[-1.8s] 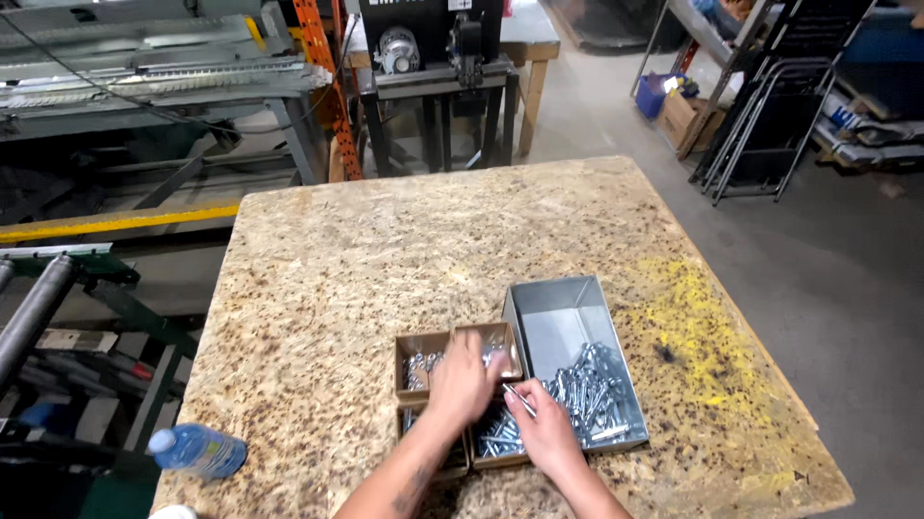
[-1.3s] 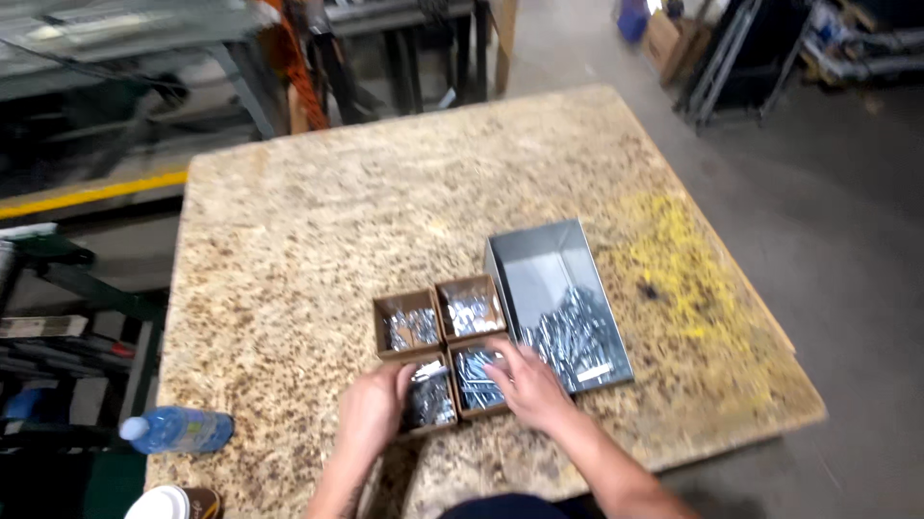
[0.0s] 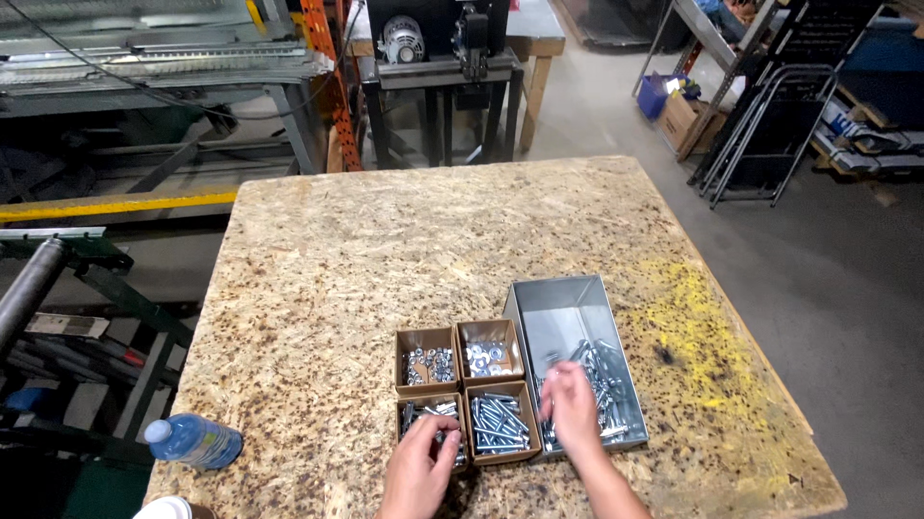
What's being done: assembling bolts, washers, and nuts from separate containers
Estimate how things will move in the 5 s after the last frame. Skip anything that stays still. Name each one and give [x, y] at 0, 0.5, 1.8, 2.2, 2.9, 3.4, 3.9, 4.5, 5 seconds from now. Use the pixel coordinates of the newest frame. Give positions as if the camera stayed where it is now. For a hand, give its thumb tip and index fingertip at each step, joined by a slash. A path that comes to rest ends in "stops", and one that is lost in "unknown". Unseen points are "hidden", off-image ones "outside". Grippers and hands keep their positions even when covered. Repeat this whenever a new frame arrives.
silver bolt: hidden [493, 434] [495, 434] [493, 432] [517, 420] [551, 401] [562, 396] [560, 395] [556, 404]
left hand: [458, 436]/[459, 429] [462, 424]/[457, 444] [470, 415]/[457, 448] [465, 413]/[454, 449] [423, 392]/[431, 405] [406, 401]/[407, 413] [405, 405]/[405, 404] [417, 405]/[415, 396] [491, 414]/[486, 417]
right hand: [552, 373]/[546, 370] [477, 441]/[472, 429] [481, 439]/[475, 430] [482, 438]/[476, 427] [505, 418]/[497, 408] [552, 409]/[545, 396] [565, 403]/[558, 391] [566, 402]/[557, 394] [565, 414]/[556, 407]

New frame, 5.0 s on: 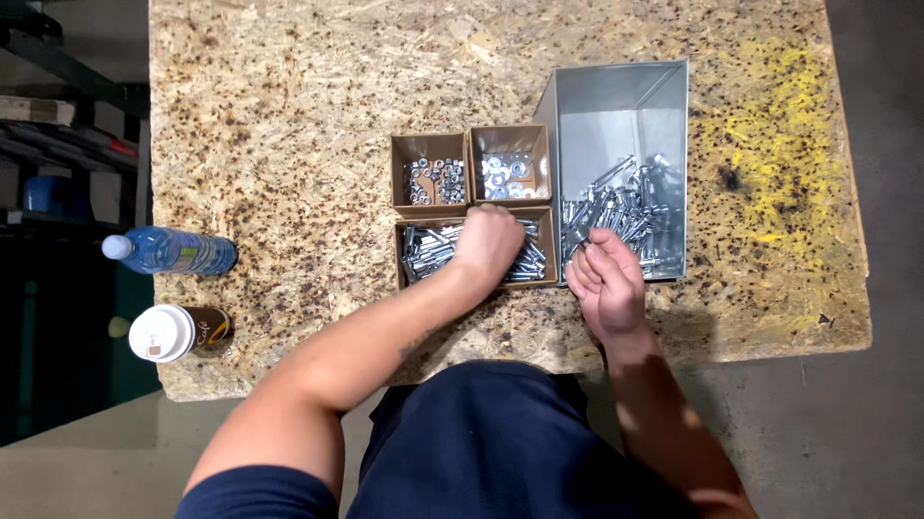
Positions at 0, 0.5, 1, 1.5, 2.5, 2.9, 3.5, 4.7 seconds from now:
silver bolt: [583, 239] [593, 251] [598, 258] [604, 258] [565, 248] [574, 233] [506, 261] [604, 168]
left hand: [503, 235]/[497, 238] [494, 228]/[490, 235] [497, 225]/[494, 232] [489, 231]/[489, 241] [559, 208]/[537, 228] [538, 173]/[519, 184] [485, 239]/[482, 267] [401, 257]/[398, 249]
right hand: [592, 251]/[582, 242] [604, 263]/[593, 255] [607, 270]/[597, 256] [613, 269]/[603, 257] [552, 241]/[548, 230] [561, 236]/[559, 221] [536, 239]/[519, 248] [618, 155]/[621, 158]

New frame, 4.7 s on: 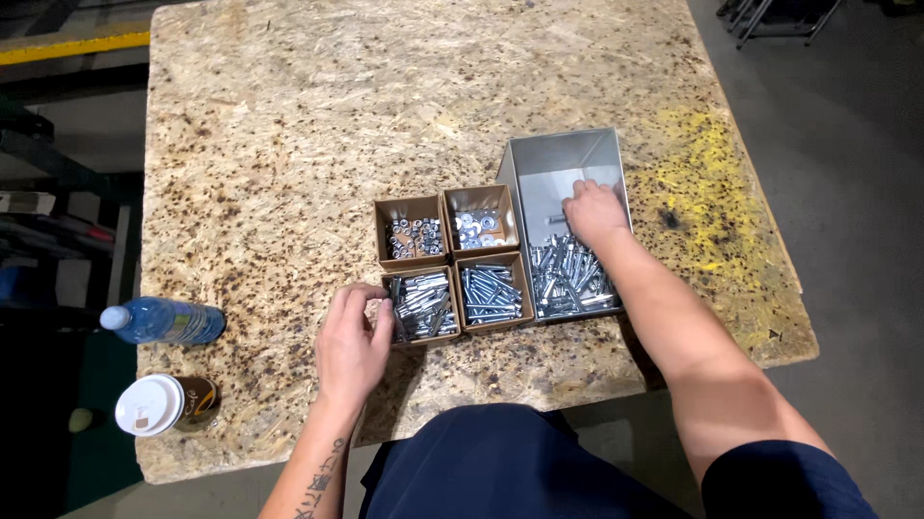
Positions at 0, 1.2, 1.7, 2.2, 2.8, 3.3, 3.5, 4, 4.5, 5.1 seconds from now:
silver bolt: hidden [487, 300] [497, 285] [491, 285] [481, 285] [488, 285] [491, 287] [499, 287] [493, 287] [492, 278]
left hand: [389, 306]/[386, 298] [478, 294]/[472, 317] [474, 280]/[477, 306] [461, 283]/[465, 308] [456, 278]/[457, 304] [454, 281]/[452, 309] [457, 280]/[455, 309] [464, 280]/[461, 295] [470, 274]/[455, 314] [471, 267]/[454, 312]
right hand: [571, 208]/[574, 210] [499, 293]/[484, 300] [517, 270]/[502, 283] [509, 287]/[497, 275] [507, 276]/[498, 290] [492, 297]/[484, 270] [489, 294]/[479, 278] [488, 292]/[480, 279] [478, 294]/[475, 278] [480, 282]/[477, 268]

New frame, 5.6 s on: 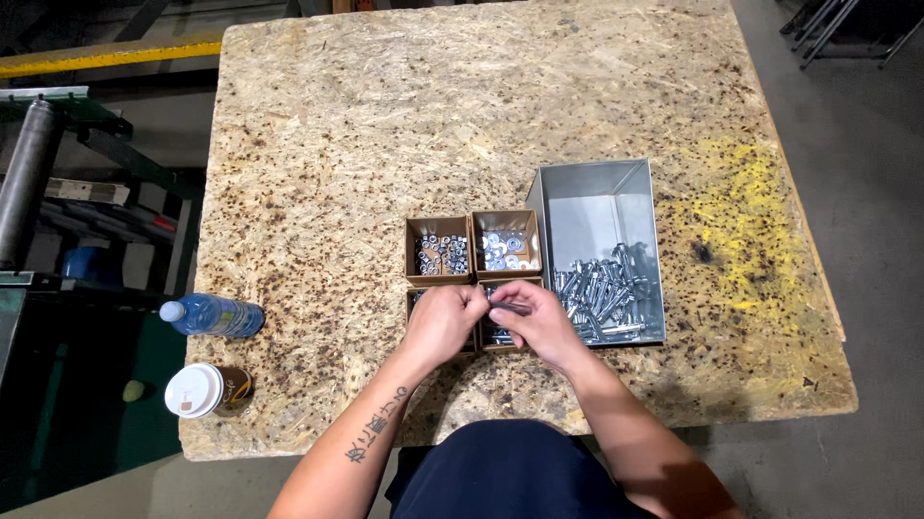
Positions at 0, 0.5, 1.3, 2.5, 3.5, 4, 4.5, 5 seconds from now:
silver bolt: [510, 306] [505, 309] [535, 310] hidden hidden hidden hidden hidden
left hand: [491, 296]/[470, 332] [479, 301]/[465, 338] [455, 246]/[429, 250] [440, 305]/[430, 315] [467, 326]/[462, 325] [498, 317]/[495, 335] [487, 317]/[485, 324] [486, 300]/[473, 347]
right hand: [495, 313]/[493, 301] [484, 317]/[484, 298] [532, 295]/[521, 297] [521, 292]/[515, 290] [591, 281]/[596, 267] [511, 317]/[507, 313] [506, 320]/[501, 314] [505, 324]/[504, 313]

